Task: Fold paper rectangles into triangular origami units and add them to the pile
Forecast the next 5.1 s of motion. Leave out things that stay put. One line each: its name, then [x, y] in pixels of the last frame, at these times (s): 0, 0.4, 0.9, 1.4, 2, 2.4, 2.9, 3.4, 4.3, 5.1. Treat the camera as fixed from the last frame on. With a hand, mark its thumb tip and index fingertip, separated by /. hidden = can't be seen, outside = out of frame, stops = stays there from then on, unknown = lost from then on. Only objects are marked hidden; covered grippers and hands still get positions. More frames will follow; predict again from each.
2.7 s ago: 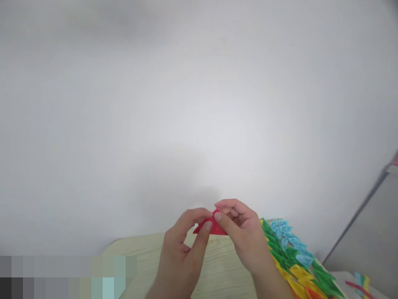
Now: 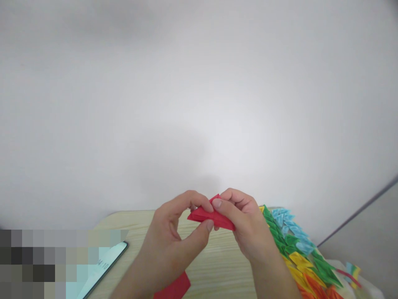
red folded origami paper: [213, 215] [210, 206] [212, 207] [212, 203] [213, 204] [211, 204] [214, 201] [219, 205] [220, 200] [223, 201]
left hand: [207, 218]/[210, 214] [207, 212]/[207, 211] [206, 208]/[206, 208] [209, 213]/[206, 211] [208, 212]/[205, 211] [205, 212]/[203, 211] [207, 207]/[205, 200] [211, 210]/[213, 217] [207, 204]/[207, 217] [215, 213]/[215, 218]
right hand: [213, 201]/[215, 210] [215, 204]/[216, 188] [215, 222]/[215, 206] [221, 215]/[221, 213] [223, 212]/[229, 214] [225, 212]/[227, 208] [229, 207]/[231, 197] [219, 211]/[221, 221] [231, 203]/[224, 222] [225, 204]/[224, 207]

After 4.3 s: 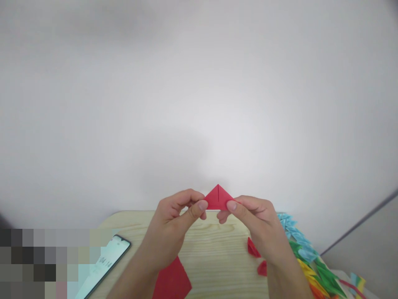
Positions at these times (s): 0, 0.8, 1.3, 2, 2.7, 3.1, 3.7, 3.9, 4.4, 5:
red folded origami paper: [218, 199] [222, 199] [213, 207] [215, 196] [212, 192] [212, 193] [212, 195] [212, 195] [208, 194] [208, 192]
left hand: [206, 202]/[207, 214] [214, 211]/[214, 216] [211, 208]/[214, 209] [210, 210]/[206, 196] [207, 204]/[207, 204] [204, 202]/[200, 202] [206, 203]/[197, 207] [208, 204]/[197, 208] [204, 201]/[193, 199] [207, 204]/[201, 198]
right hand: [229, 200]/[222, 219] [224, 201]/[223, 205] [216, 213]/[213, 216] [225, 208]/[227, 202] [221, 206]/[221, 202] [220, 200]/[229, 205] [220, 202]/[228, 210] [221, 201]/[229, 210] [227, 198]/[227, 190] [226, 200]/[227, 198]

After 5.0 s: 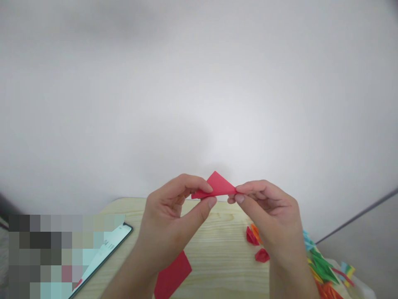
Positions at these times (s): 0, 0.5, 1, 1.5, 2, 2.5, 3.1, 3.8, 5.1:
red folded origami paper: [217, 186] [216, 186] [217, 186] [218, 186] [219, 185] [226, 186] [231, 191] [226, 189] [221, 196]
left hand: [216, 199]/[210, 192] [217, 197]/[211, 191] [216, 199]/[210, 193] [214, 196]/[209, 193] [214, 194]/[209, 189] [211, 193]/[215, 192] [216, 195]/[218, 194] [211, 193]/[211, 189] [210, 201]/[201, 216]
right hand: [236, 195]/[237, 193] [241, 191]/[239, 190] [237, 196]/[238, 192] [236, 190]/[241, 194] [232, 193]/[239, 182] [231, 193]/[236, 184] [225, 197]/[231, 174] [229, 196]/[233, 175] [230, 203]/[226, 212]

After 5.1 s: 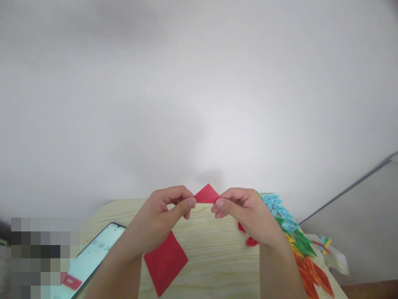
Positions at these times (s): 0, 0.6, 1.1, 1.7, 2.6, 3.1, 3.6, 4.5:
red folded origami paper: [208, 195] [208, 195] [209, 194] [220, 196] [209, 204] [208, 204] [209, 203] [210, 206]
left hand: [197, 200]/[190, 215] [196, 202]/[188, 218] [197, 199]/[189, 216] [212, 205]/[209, 212] [207, 191]/[209, 194] [210, 193]/[209, 195] [208, 190]/[208, 192] [209, 192]/[210, 194]
right hand: [216, 201]/[213, 209] [218, 201]/[216, 208] [220, 199]/[219, 205] [232, 197]/[234, 204] [213, 210]/[216, 204] [212, 212]/[211, 205] [210, 212]/[210, 210] [211, 216]/[210, 210]

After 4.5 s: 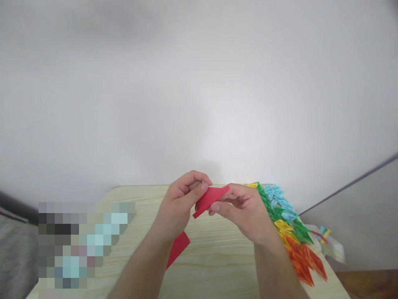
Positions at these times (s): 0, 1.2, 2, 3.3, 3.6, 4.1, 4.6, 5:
red folded origami paper: [210, 198] [217, 196] [222, 204] [217, 199] [215, 199] [214, 196] [218, 187] [217, 186]
left hand: [210, 183]/[211, 186] [209, 186]/[214, 182] [216, 203]/[218, 193] [212, 192]/[212, 187] [212, 190]/[209, 188] [213, 186]/[211, 190] [215, 185]/[214, 177] [212, 185]/[212, 177]
right hand: [211, 208]/[210, 202] [218, 202]/[219, 202] [210, 201]/[214, 209] [216, 194]/[216, 190] [215, 196]/[214, 197] [211, 196]/[212, 200] [220, 187]/[218, 189] [220, 188]/[219, 198]

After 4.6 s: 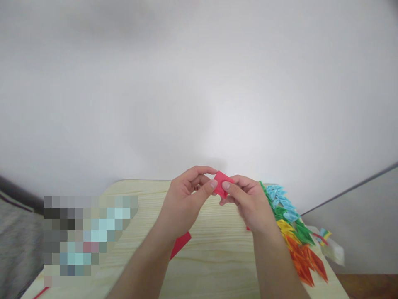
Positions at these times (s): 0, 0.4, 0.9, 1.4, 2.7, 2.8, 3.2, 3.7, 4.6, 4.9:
left hand: [218, 182]/[218, 174] [215, 181]/[216, 174] [218, 189]/[220, 189] [220, 189]/[222, 183] [215, 183]/[212, 191] [213, 181]/[211, 190] [213, 178]/[211, 188] [218, 182]/[215, 191] [213, 184]/[211, 185] [214, 185]/[213, 181]
right hand: [223, 184]/[220, 186] [223, 185]/[222, 195] [226, 184]/[226, 193] [228, 185]/[226, 192] [225, 186]/[226, 184] [221, 191]/[221, 187] [215, 194]/[214, 190] [218, 190]/[219, 197] [225, 188]/[224, 180] [228, 186]/[227, 181]

